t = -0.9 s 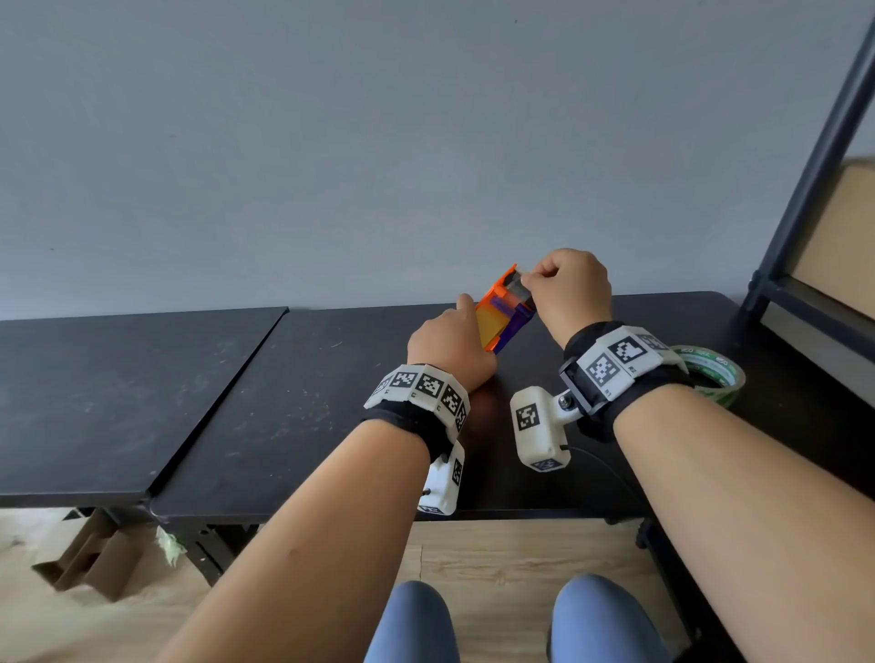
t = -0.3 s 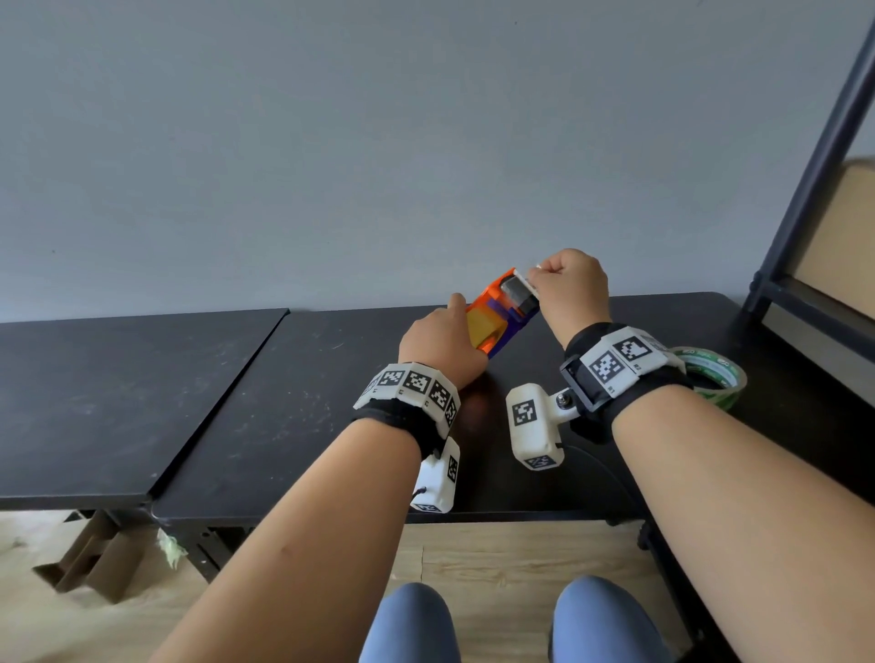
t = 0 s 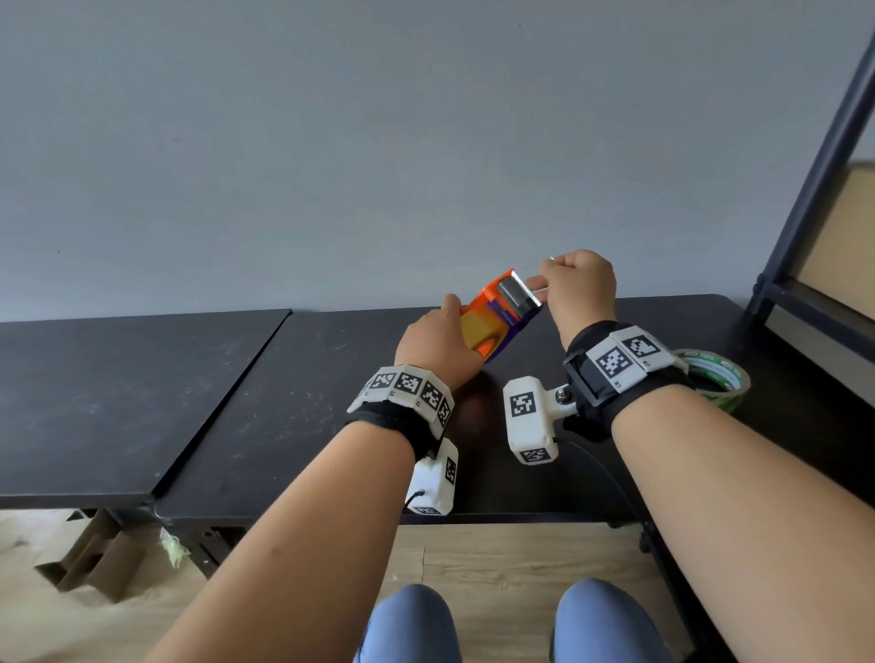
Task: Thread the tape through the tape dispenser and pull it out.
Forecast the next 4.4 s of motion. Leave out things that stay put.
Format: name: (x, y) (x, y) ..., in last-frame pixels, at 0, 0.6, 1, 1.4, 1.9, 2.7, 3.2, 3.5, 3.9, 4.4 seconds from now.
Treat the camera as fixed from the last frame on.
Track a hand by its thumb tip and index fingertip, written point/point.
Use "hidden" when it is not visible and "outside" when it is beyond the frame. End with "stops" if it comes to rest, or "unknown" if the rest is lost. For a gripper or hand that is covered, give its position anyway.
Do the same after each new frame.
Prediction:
orange and blue tape dispenser with yellow tape: (495, 314) (492, 319) (478, 320) (480, 324) (475, 329) (471, 338) (472, 335) (484, 322) (487, 329) (474, 329)
left hand: (480, 346)/(460, 315) (490, 336)/(467, 307) (480, 338)/(457, 312) (484, 340)/(468, 306) (478, 346)/(463, 315) (459, 353)/(465, 304) (447, 329)/(456, 278) (448, 302)/(451, 254) (461, 280)/(450, 263) (424, 263)/(423, 282)
right hand: (547, 268)/(539, 277) (532, 274)/(531, 271) (511, 292)/(503, 295) (524, 292)/(521, 292) (524, 291)/(511, 294) (508, 350)/(479, 330) (499, 373)/(480, 354) (498, 348)/(491, 339) (490, 336)/(483, 333) (462, 326)/(474, 337)

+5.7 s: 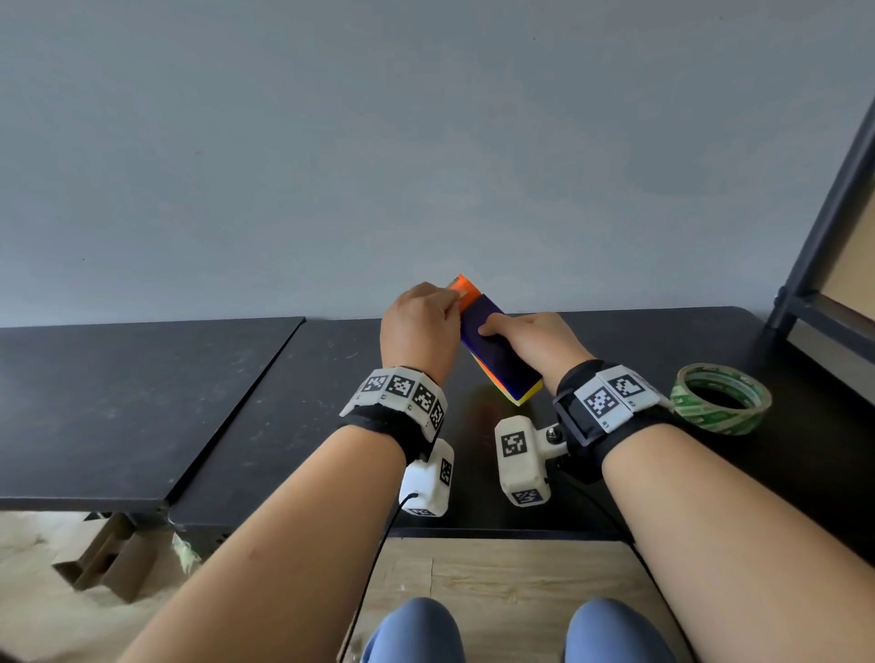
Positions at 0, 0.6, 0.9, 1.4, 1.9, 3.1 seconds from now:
orange and blue tape dispenser with yellow tape: (494, 342) (495, 333) (493, 333) (481, 362) (484, 363) (499, 359)
green patterned tape roll: (720, 399) (720, 399) (720, 399) (720, 399) (720, 399) (647, 365)
left hand: (449, 298)/(454, 303) (448, 328)/(457, 280) (440, 341)/(458, 312) (431, 375)/(440, 370) (425, 382)/(441, 374) (529, 371)/(533, 339)
right hand: (479, 328)/(490, 347) (477, 318)/(498, 330) (484, 336)/(507, 337) (478, 374)/(501, 359) (494, 368)/(499, 357) (627, 377)/(631, 374)

